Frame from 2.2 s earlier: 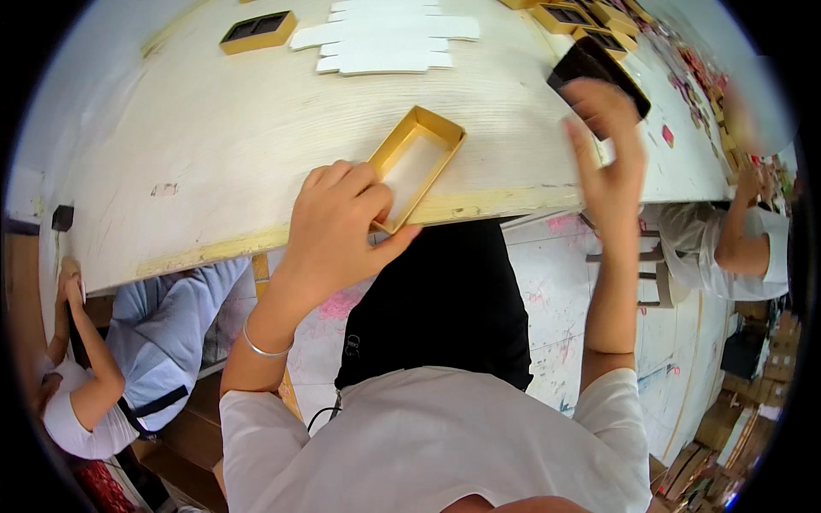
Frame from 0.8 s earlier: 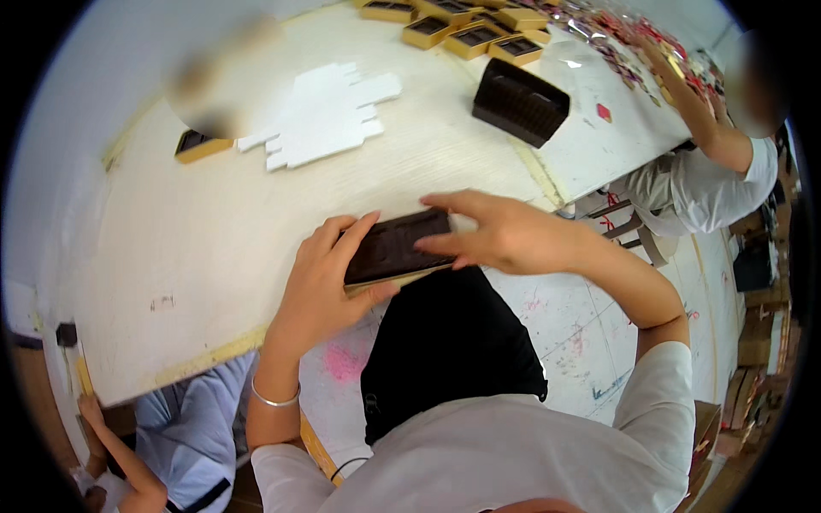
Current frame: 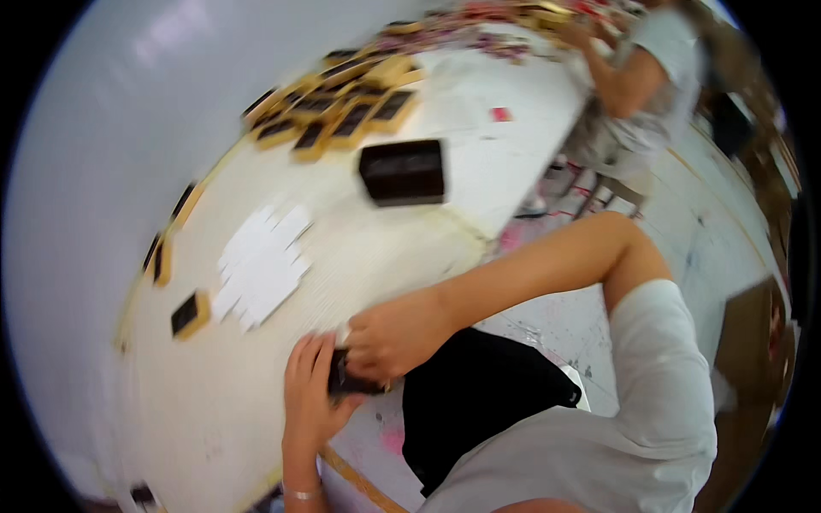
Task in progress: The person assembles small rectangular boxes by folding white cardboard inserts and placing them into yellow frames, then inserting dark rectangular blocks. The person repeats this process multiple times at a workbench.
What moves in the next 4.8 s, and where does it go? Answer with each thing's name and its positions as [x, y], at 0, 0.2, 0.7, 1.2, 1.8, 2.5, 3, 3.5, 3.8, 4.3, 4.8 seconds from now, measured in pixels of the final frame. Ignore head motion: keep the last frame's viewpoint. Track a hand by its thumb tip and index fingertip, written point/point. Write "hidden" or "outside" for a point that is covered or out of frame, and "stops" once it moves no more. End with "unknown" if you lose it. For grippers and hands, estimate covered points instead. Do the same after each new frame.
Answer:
gold cardboard box: [358, 373] [339, 380] [336, 381] [315, 115] hidden hidden hidden hidden hidden hidden hidden
dark brown plastic tray insert: [355, 371] [348, 379] [346, 377] [316, 100] hidden hidden hidden hidden hidden hidden hidden
white and gold folding cardboard box: [262, 265] [262, 265] [262, 265] [262, 265] [262, 265] [258, 269] [240, 277] [339, 355] [341, 353] [345, 376] [354, 387]
left hand: [370, 395]/[331, 344] [332, 380]/[312, 339] [350, 386]/[315, 359] [312, 443]/[284, 416] [336, 409]/[310, 399] [335, 406]/[316, 400] [318, 416]/[278, 407] [349, 379]/[335, 374] [378, 399]/[364, 397] [360, 390]/[341, 392] [331, 375]/[324, 340]
right hand: [381, 373]/[363, 366] [361, 363]/[361, 348] [363, 400]/[354, 379] [364, 104]/[323, 18] [297, 301]/[283, 286] [293, 291]/[289, 283] [270, 258]/[262, 247] [394, 369]/[382, 361] [406, 378]/[397, 372] [373, 400]/[345, 386] [412, 378]/[395, 367]

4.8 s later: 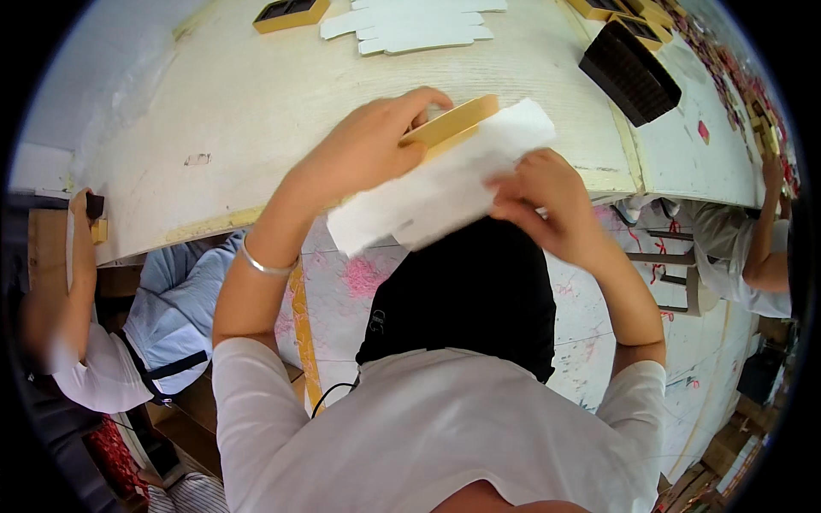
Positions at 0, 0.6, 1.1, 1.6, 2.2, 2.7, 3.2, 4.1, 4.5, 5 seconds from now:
white and gold folding cardboard box: [443, 173] [428, 159] [459, 159] [481, 145] [473, 127] [471, 129] [432, 131] [421, 136] [413, 126] [423, 132]
left hand: [416, 146]/[441, 110] [428, 135]/[452, 109] [449, 176]/[471, 149] [484, 210]/[468, 188] [478, 189]/[466, 151] [459, 207]/[456, 192] [433, 220]/[444, 184] [439, 208]/[427, 199] [431, 181]/[421, 142] [428, 230]/[424, 183]
right hand: [496, 221]/[495, 195] [448, 171]/[449, 175] [474, 207]/[487, 201] [489, 211]/[494, 188] [480, 189]/[486, 169] [480, 219]/[465, 192] [482, 215]/[467, 191] [493, 236]/[460, 194] [456, 197]/[452, 167] [466, 201]/[461, 195]

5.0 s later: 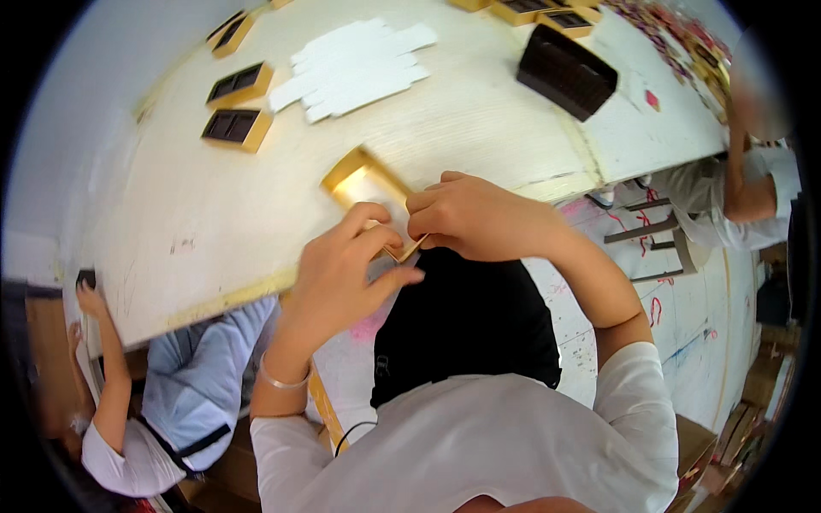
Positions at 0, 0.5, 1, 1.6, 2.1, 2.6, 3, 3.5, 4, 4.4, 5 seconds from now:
white and gold folding cardboard box: [376, 203] [417, 179] [424, 174] [441, 203] [439, 211] [452, 204] [437, 204] [433, 204] [447, 210] hidden hidden
dark brown plastic tray insert: [571, 63] [569, 62] [578, 55] [483, 177] [457, 190] [480, 195] [434, 189] [427, 190] [443, 193] hidden hidden
white and gold folding cardboard box: [353, 69] [353, 69] [353, 69] [353, 69] [353, 69] [353, 69] [353, 69] [353, 69] [353, 69] [353, 69] [337, 86]
left hand: [407, 278]/[393, 236] [400, 215]/[381, 150] [411, 209]/[381, 153] [435, 238]/[404, 145] [432, 240]/[407, 158] [431, 233]/[416, 157] [423, 228]/[413, 164] [416, 221]/[412, 161] [423, 227]/[407, 159] [395, 206]/[384, 182] [378, 236]/[372, 222]
right hand: [435, 243]/[430, 238] [605, 87]/[605, 83] [612, 80]/[616, 76] [489, 124]/[502, 140] [519, 217]/[477, 172] [521, 236]/[502, 187] [512, 203]/[465, 180] [471, 246]/[458, 180] [490, 227]/[475, 187] outside [364, 132]/[364, 119]

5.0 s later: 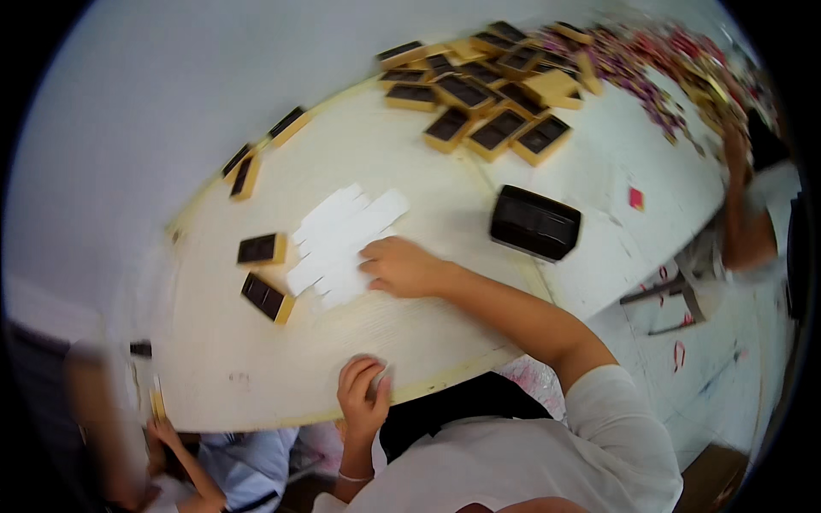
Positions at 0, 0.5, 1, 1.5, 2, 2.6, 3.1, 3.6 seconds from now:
white and gold folding cardboard box: [345, 244] [350, 296] [408, 340] [404, 331] [417, 381] [415, 354] [421, 363] [419, 333]
left hand: [388, 377]/[382, 368] [383, 382]/[343, 373] [403, 381]/[397, 370] [401, 362]/[382, 343] [393, 378]/[389, 344] [394, 341]/[402, 322] [395, 366]/[409, 347] [397, 348]/[416, 320]
right hand: [372, 287]/[371, 274] [394, 314]/[395, 301] [442, 383]/[429, 371] [425, 360]/[427, 351] [481, 397]/[454, 382] [438, 398]/[423, 382] [437, 393]/[432, 385] [440, 385]/[440, 377]

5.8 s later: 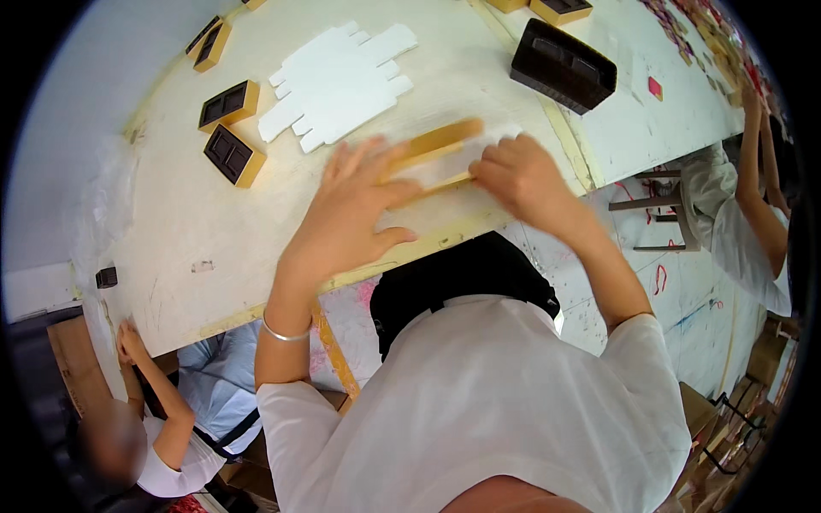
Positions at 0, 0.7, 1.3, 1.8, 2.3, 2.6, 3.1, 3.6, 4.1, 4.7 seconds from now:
white and gold folding cardboard box: [421, 167] [413, 162] [411, 164] [412, 164] [406, 173] [403, 172] [429, 185] [437, 192] [425, 192] [431, 199]
dark brown plastic tray insert: [567, 56] [567, 56] [567, 56] [567, 56] [564, 58] [565, 55] [476, 159] [442, 184] [430, 184] [436, 194]
left hand: [406, 215]/[414, 187] [442, 215]/[435, 198] [430, 208]/[425, 190] [427, 219]/[415, 210] [447, 240]/[429, 189] [384, 211]/[378, 138] [408, 221]/[396, 157] [416, 225]/[401, 143] [409, 228]/[403, 156] [435, 227]/[423, 157]
right hand: [485, 181]/[482, 170] [453, 204]/[452, 191] [452, 214]/[447, 198] [449, 221]/[439, 206] [576, 77]/[577, 54] [595, 77]/[598, 75] [488, 127]/[497, 137] [491, 215]/[438, 167] [497, 198]/[441, 173] [490, 208]/[441, 178]

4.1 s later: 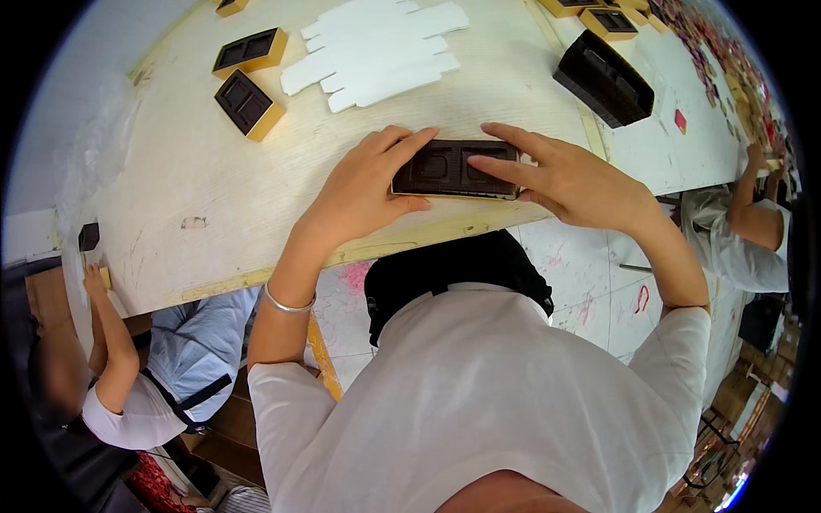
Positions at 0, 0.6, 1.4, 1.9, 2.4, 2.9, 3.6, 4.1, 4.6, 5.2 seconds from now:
white and gold folding cardboard box: [375, 50] [375, 50] [375, 50] [375, 50] [383, 45] [421, 104] [437, 179] [433, 179] [442, 211] [432, 204]
left hand: [429, 209]/[436, 133] [458, 212]/[457, 138] [461, 188]/[463, 135] [389, 92]/[382, 72] [383, 93]/[376, 79] [391, 155]/[402, 149] [429, 242]/[430, 225] [429, 244]/[415, 233] [429, 240]/[401, 197] [406, 179]/[418, 149]
right hand: [525, 194]/[476, 159] [515, 202]/[472, 163] [481, 207]/[466, 164] [480, 40]/outside [444, 78]/[437, 65] [512, 144]/[509, 129] [488, 247]/[480, 222] [486, 234]/[483, 221] [467, 256]/[432, 238] [475, 229]/[462, 209]

